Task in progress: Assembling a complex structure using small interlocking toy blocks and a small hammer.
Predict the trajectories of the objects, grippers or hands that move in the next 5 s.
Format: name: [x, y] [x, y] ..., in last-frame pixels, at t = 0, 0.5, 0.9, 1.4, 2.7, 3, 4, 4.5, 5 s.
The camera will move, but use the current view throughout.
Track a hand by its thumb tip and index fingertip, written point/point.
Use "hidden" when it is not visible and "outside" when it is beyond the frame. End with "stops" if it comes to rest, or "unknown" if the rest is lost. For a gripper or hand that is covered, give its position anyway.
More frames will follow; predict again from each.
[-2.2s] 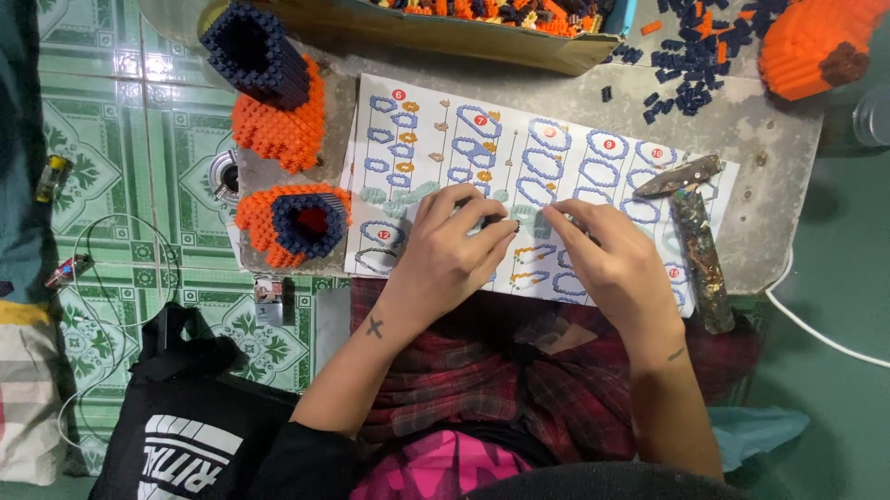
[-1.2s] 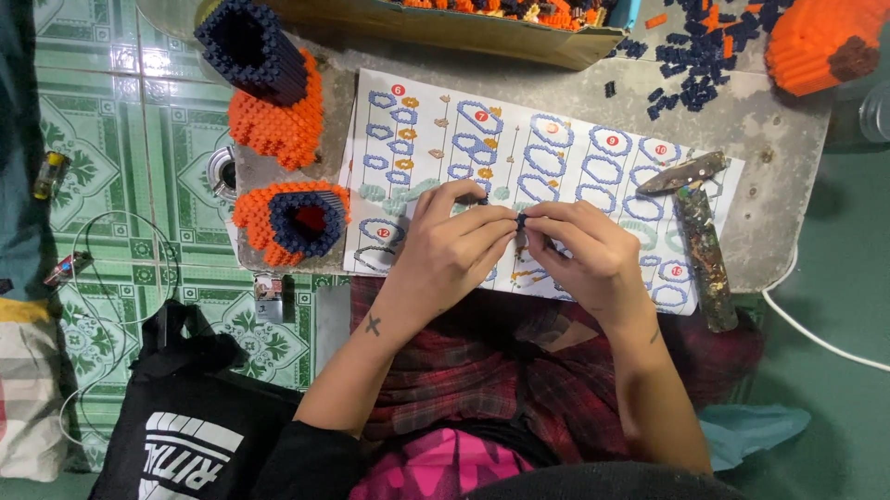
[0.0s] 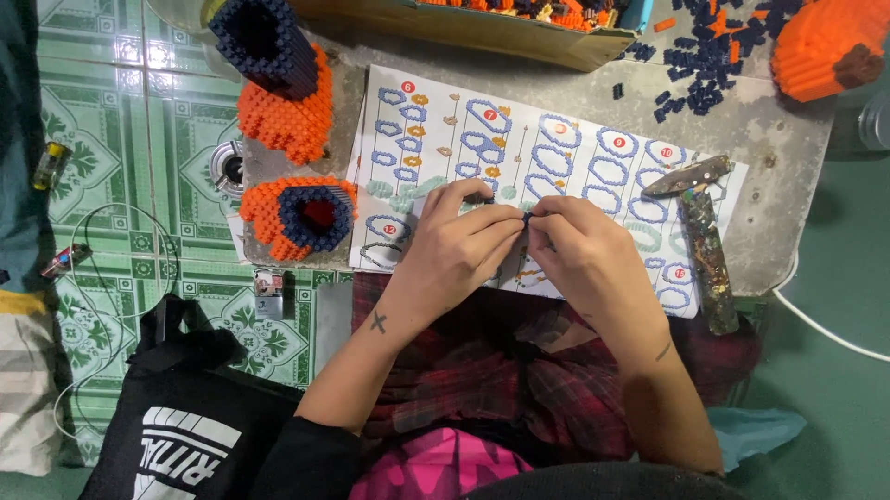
navy block chain assembly: [524, 221] [520, 214] [523, 216] [523, 219] [511, 230] [512, 232] [512, 233] [508, 244] [501, 239]
left hand: [520, 229]/[524, 223] [516, 234]/[519, 224] [515, 232]/[521, 224] [520, 230]/[522, 225] [491, 222]/[502, 208] [499, 226]/[500, 214] [489, 234]/[495, 215] [487, 232]/[498, 215] [507, 235]/[495, 202]
right hand: [537, 227]/[539, 222] [536, 224]/[534, 224] [540, 224]/[536, 226] [531, 229]/[529, 226] [542, 221]/[538, 213] [541, 218]/[536, 211] [690, 125]/[689, 87] [623, 151]/[620, 127] [557, 206]/[552, 195]

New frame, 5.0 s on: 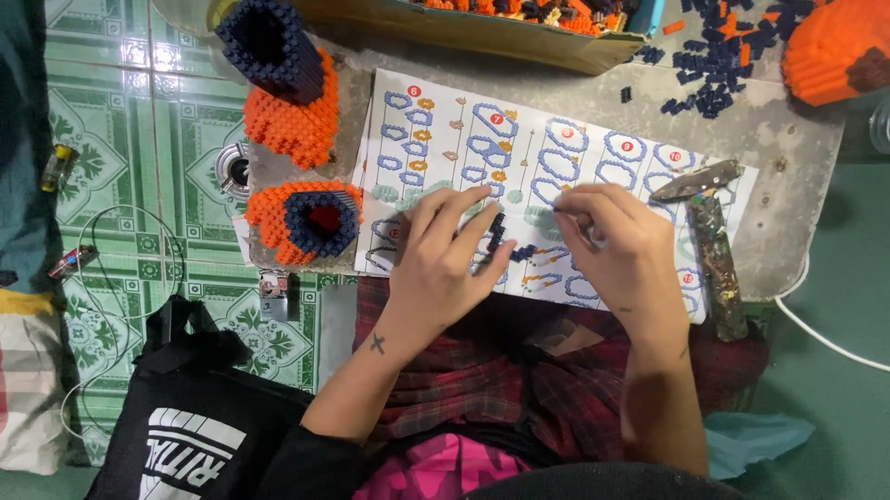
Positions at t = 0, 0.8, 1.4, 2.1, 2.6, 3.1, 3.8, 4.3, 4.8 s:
navy block chain assembly: [503, 243] [517, 260] [514, 256] [514, 256] [509, 244] [513, 249] [509, 252] [501, 243] [500, 245]
small navy brick: hidden hidden hidden hidden hidden hidden hidden [525, 229] [503, 227]
left hand: [510, 239]/[498, 205] [508, 258]/[507, 238] [513, 260]/[506, 237] [510, 261]/[508, 242] [501, 233]/[511, 218] [497, 243]/[508, 217] [501, 245]/[500, 219] [501, 240]/[503, 222] [498, 237]/[495, 221]
right hand: [562, 210]/[556, 199] [528, 253]/[530, 239] [523, 251]/[526, 238] [519, 254]/[524, 239] [520, 218]/[510, 206] [685, 135]/[686, 106] [591, 186]/[609, 155] [534, 222]/[533, 207] [514, 231]/[513, 218]

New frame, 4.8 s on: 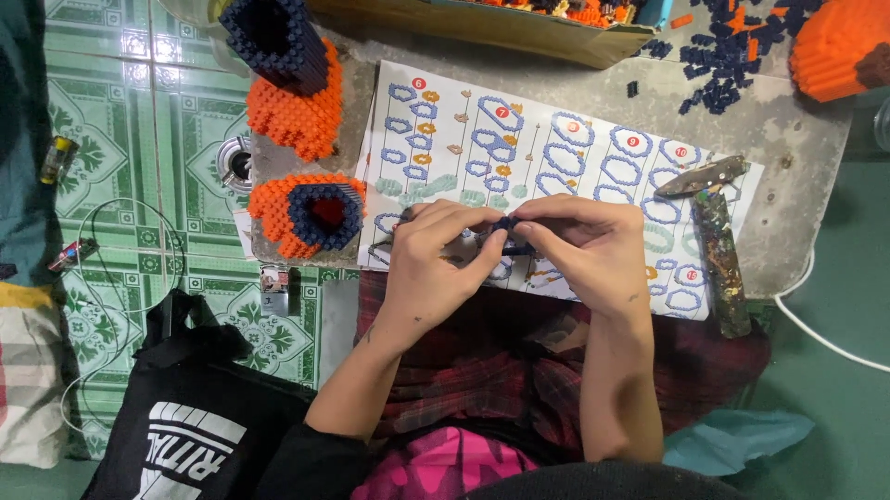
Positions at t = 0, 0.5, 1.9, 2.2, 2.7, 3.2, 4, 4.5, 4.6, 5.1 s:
navy block chain assembly: [506, 240] [503, 239] [506, 242] [506, 243] [506, 241] [506, 242] [501, 233] [488, 237] [489, 236] [503, 240]
right hand: [520, 226]/[520, 213] [518, 230]/[520, 216] [512, 233]/[514, 221] [513, 233]/[514, 222] [512, 232]/[515, 221] [511, 223]/[510, 214] [503, 235]/[505, 212] [506, 211]/[503, 198] [507, 208]/[505, 195] [530, 235]/[530, 222]

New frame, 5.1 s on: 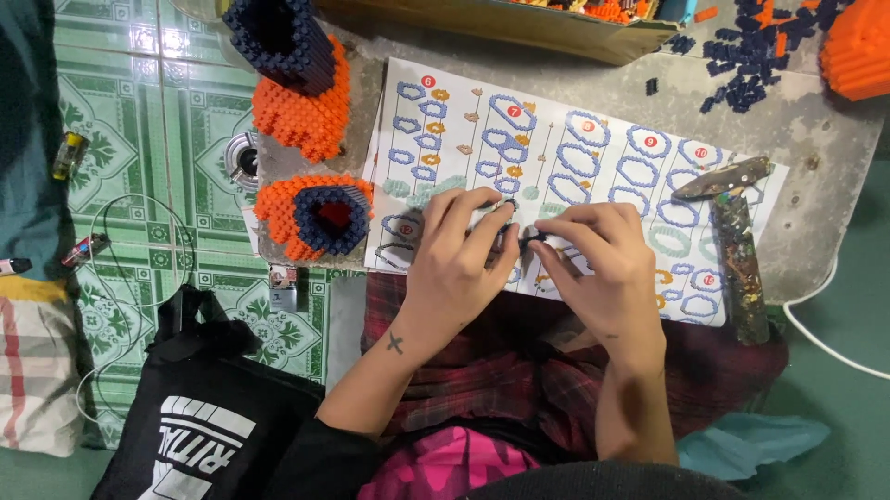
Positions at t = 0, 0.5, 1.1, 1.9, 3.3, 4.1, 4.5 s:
right hand: [540, 233]/[540, 221] [674, 170]/[678, 147] [722, 69]/[729, 21] outside [689, 68]/[689, 40] [544, 205]/[533, 198] [534, 202]/[531, 199]

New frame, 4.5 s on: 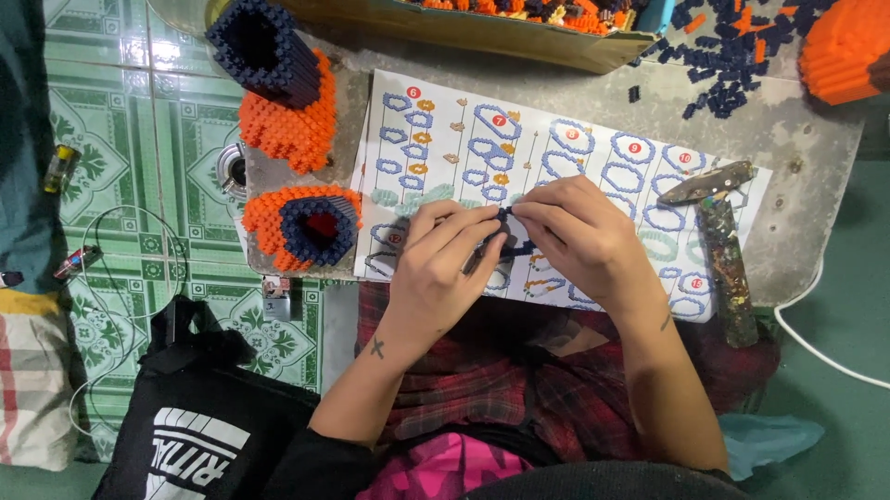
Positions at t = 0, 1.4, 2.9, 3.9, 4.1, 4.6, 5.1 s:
small navy brick: hidden hidden hidden [552, 201] [536, 211] [524, 212] [521, 211]
right hand: [524, 209]/[520, 206] [520, 213]/[515, 208] [692, 84]/[692, 39] [562, 197]/[561, 195] [547, 208]/[546, 205] [539, 219]/[534, 215] [537, 216]/[530, 215]

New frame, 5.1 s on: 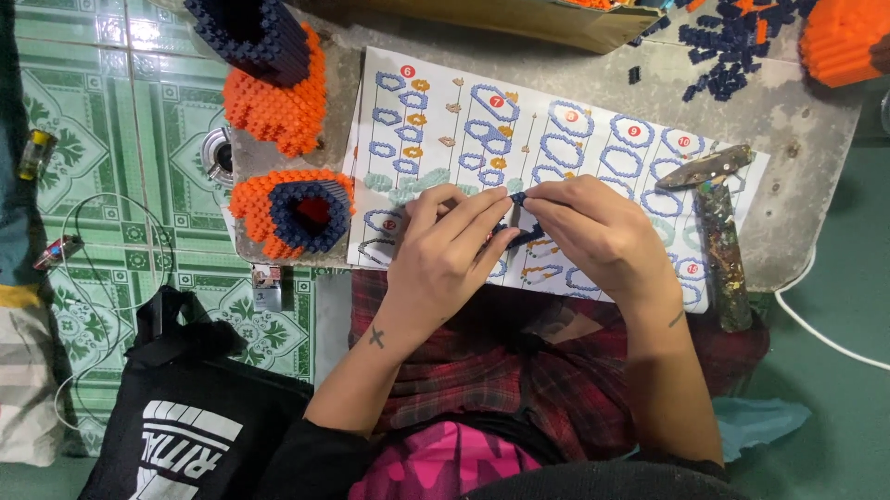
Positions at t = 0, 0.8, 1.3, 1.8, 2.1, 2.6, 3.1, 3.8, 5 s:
right hand: [538, 202]/[531, 201] [538, 200]/[537, 198] [541, 202]/[533, 199] [601, 172]/[581, 163] [650, 108]/[652, 57] [653, 102]/[662, 56] [659, 58]/[661, 25] [694, 57]/[708, 24] [643, 81]/[638, 77]

